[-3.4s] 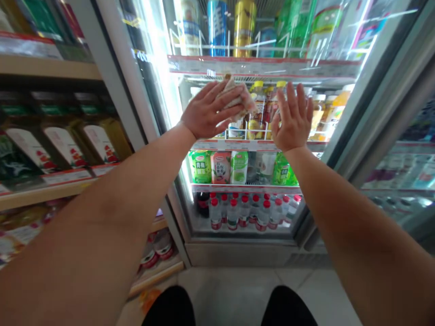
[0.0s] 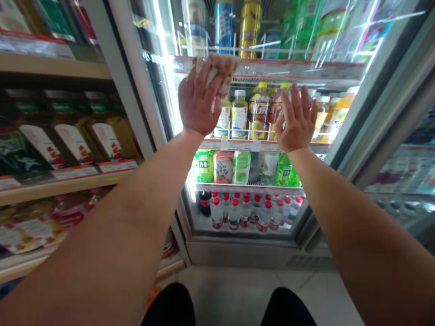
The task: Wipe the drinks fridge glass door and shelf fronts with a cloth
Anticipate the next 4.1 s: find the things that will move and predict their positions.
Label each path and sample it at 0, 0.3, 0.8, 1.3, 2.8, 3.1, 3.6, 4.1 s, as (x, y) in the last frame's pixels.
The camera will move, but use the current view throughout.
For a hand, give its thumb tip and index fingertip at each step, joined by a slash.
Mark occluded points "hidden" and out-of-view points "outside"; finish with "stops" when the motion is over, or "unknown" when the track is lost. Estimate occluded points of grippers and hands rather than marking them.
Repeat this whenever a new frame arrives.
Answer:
crumpled beige cleaning cloth: (215, 72) (214, 71) (237, 94) (224, 77) (273, 95) (287, 93) (283, 103) (286, 102)
left hand: (225, 103)/(227, 78) (222, 103)/(227, 77) (228, 115)/(239, 97) (226, 107)/(233, 87) (260, 112)/(279, 100) (276, 113)/(297, 92) (279, 106)/(286, 101) (230, 119)/(241, 96)
right hand: (280, 118)/(281, 92) (280, 118)/(282, 92) (280, 117)/(282, 92) (280, 118)/(282, 93) (275, 120)/(283, 92) (274, 120)/(289, 91) (275, 120)/(299, 85) (281, 118)/(291, 92)

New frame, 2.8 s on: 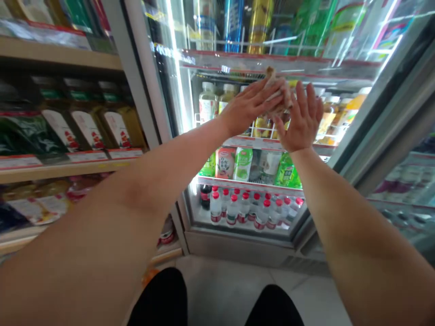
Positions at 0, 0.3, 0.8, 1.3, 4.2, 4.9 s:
crumpled beige cleaning cloth: (277, 91) (291, 90) (286, 100) (290, 100) (285, 86) (280, 97)
left hand: (262, 108)/(282, 97) (279, 110)/(301, 89) (282, 103)/(290, 98) (231, 114)/(244, 91) (224, 120)/(228, 96) (222, 120)/(228, 97)
right hand: (277, 117)/(288, 89) (276, 117)/(295, 89) (276, 117)/(305, 82) (284, 115)/(296, 90) (272, 116)/(273, 86) (275, 118)/(274, 90)

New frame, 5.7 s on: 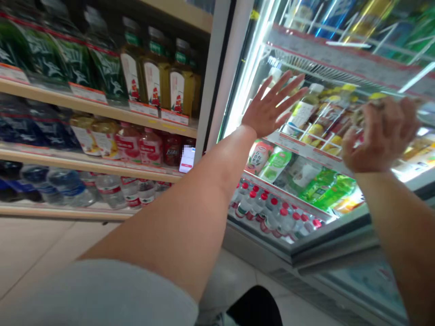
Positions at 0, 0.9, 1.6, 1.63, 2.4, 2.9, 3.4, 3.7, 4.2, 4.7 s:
crumpled beige cleaning cloth: (375, 115) (365, 123) (366, 123) (357, 127) (378, 124) (359, 127) (380, 123) (363, 127) (372, 124) (365, 125)
right hand: (348, 134)/(365, 107) (344, 141)/(357, 116) (341, 143)/(342, 120) (337, 144)/(335, 122) (352, 142)/(368, 116) (340, 144)/(348, 121) (361, 140)/(372, 114) (349, 142)/(360, 118) (353, 142)/(367, 117) (347, 144)/(358, 120)

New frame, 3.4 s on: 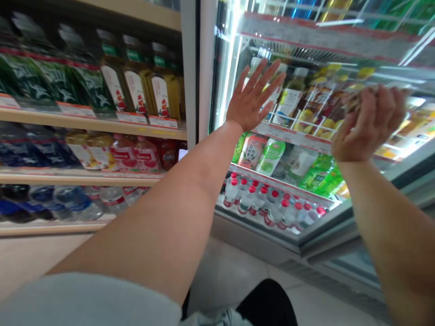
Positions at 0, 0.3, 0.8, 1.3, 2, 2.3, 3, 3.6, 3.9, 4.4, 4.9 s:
crumpled beige cleaning cloth: (366, 100) (349, 106) (358, 102) (351, 104) (380, 83) (330, 64) (368, 46) (337, 61) (340, 63) (348, 56) (352, 56)
right hand: (348, 121)/(357, 92) (337, 124)/(345, 97) (341, 124)/(352, 95) (336, 126)/(343, 100) (360, 100)/(375, 69) (311, 87)/(306, 63) (341, 66)/(354, 34) (314, 86)/(315, 58) (322, 81)/(323, 55) (324, 80)/(329, 48) (326, 80)/(330, 50)

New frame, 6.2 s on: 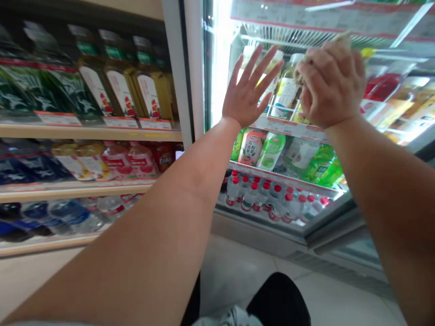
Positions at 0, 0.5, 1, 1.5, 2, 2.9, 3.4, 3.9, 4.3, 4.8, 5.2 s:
crumpled beige cleaning cloth: (329, 56) (342, 52) (331, 57) (319, 66) (339, 58) (333, 67) (310, 86) (314, 84) (321, 84) (333, 80) (300, 97)
right hand: (306, 88)/(299, 57) (316, 80)/(316, 45) (306, 91)/(298, 61) (304, 94)/(296, 63) (314, 87)/(311, 55) (314, 90)/(314, 61) (296, 104)/(291, 81) (300, 103)/(296, 79) (304, 102)/(303, 76) (314, 96)/(315, 72) (289, 113)/(282, 91)

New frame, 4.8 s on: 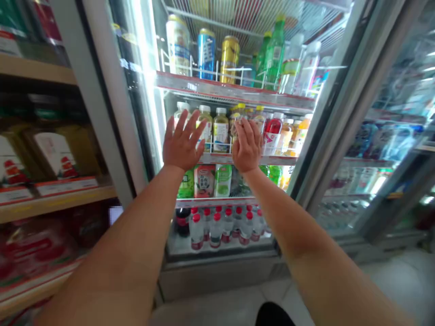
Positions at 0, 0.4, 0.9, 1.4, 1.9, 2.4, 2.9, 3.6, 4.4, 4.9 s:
crumpled beige cleaning cloth: (245, 129) (229, 141) (245, 133) (197, 125) (202, 134) (200, 130) (187, 116) (185, 122) (172, 154) (170, 150)
left hand: (205, 141)/(208, 120) (207, 141)/(208, 120) (207, 141)/(209, 119) (201, 140)/(204, 118) (201, 141)/(204, 119) (199, 140)/(209, 135) (192, 138)/(198, 127) (191, 148)/(199, 131) (188, 170)/(190, 154) (188, 169)/(189, 150)
right hand: (237, 140)/(233, 124) (225, 152)/(215, 138) (238, 147)/(238, 127) (184, 138)/(198, 112) (261, 151)/(263, 134) stops

